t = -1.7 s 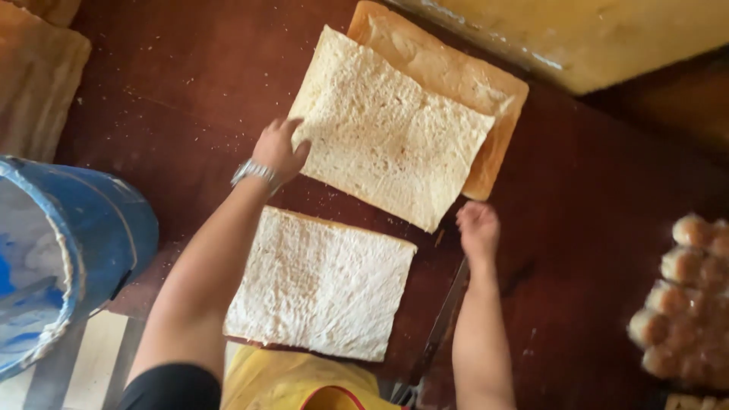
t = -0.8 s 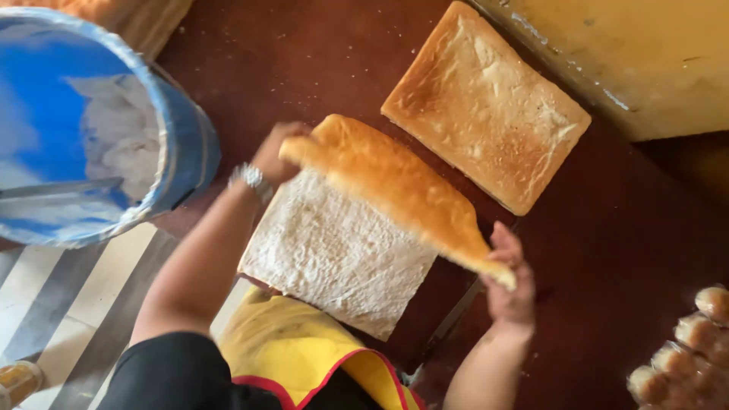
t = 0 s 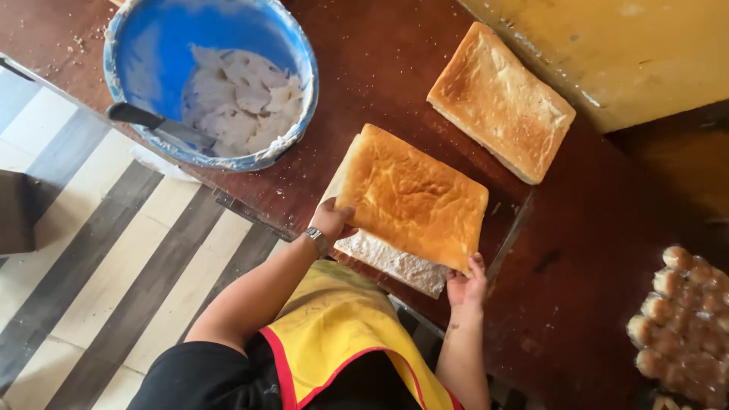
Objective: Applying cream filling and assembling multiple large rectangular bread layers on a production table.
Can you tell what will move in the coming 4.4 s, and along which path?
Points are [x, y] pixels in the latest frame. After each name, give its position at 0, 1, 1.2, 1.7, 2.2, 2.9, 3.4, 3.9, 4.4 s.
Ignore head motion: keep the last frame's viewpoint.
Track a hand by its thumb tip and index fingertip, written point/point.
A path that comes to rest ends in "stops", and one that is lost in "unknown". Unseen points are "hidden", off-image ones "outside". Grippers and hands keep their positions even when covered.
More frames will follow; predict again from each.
golden-crusted bread layer: [412, 196] [401, 206] [402, 207] [401, 207] [394, 208] [393, 222] [402, 210] [401, 207] [546, 120]
left hand: [352, 206]/[344, 198] [327, 220]/[324, 222] [324, 223]/[308, 210] [319, 225]/[297, 200] [328, 208]/[317, 186] [338, 196]/[326, 173] [344, 189]/[332, 165] [355, 185]/[345, 169] [498, 73]/[495, 50]
right hand: [472, 259]/[478, 256] [448, 284]/[460, 274] [447, 285]/[458, 277] [440, 289]/[450, 284] [444, 258]/[452, 253] [457, 233]/[470, 231] [446, 239]/[454, 242] [455, 235]/[446, 226] [597, 178]/[581, 166]

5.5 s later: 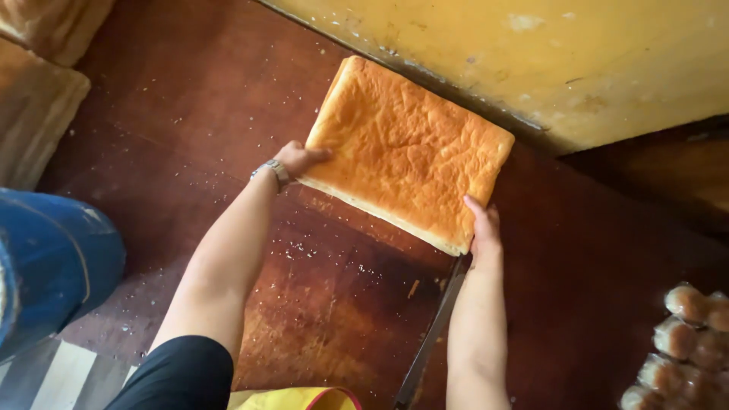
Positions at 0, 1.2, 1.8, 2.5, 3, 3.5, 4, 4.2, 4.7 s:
golden-crusted bread layer: [407, 153] [273, 324] [255, 318] [258, 321] [273, 310] [296, 291] [293, 304] [291, 305] [286, 310]
left hand: [330, 152]/[318, 155] [232, 281]/[230, 247] [215, 241]/[243, 229] [223, 302]/[221, 264] [199, 348]/[193, 310] [200, 319]/[188, 302] [203, 318]/[177, 301] [196, 313]/[169, 303] [200, 305]/[191, 289]
right hand: [466, 196]/[469, 190] [263, 246]/[265, 225] [226, 249]/[225, 232] [220, 228]/[235, 216] [326, 254]/[346, 239] [370, 347]/[378, 345] [359, 357]/[363, 350] [355, 368]/[378, 363] [349, 371]/[362, 360]

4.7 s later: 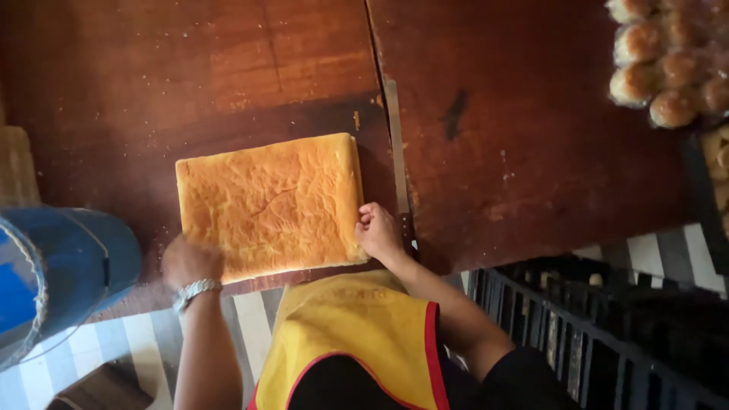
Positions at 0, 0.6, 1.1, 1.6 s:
golden-crusted bread layer: [271, 207] [287, 210] stops
left hand: [203, 242]/[189, 235] [335, 162]/[350, 157] [331, 166]/[355, 133] [334, 159]/[352, 145]
right hand: [357, 224]/[362, 210] [352, 238]/[365, 226] [347, 228]/[366, 209] [345, 235]/[358, 219]

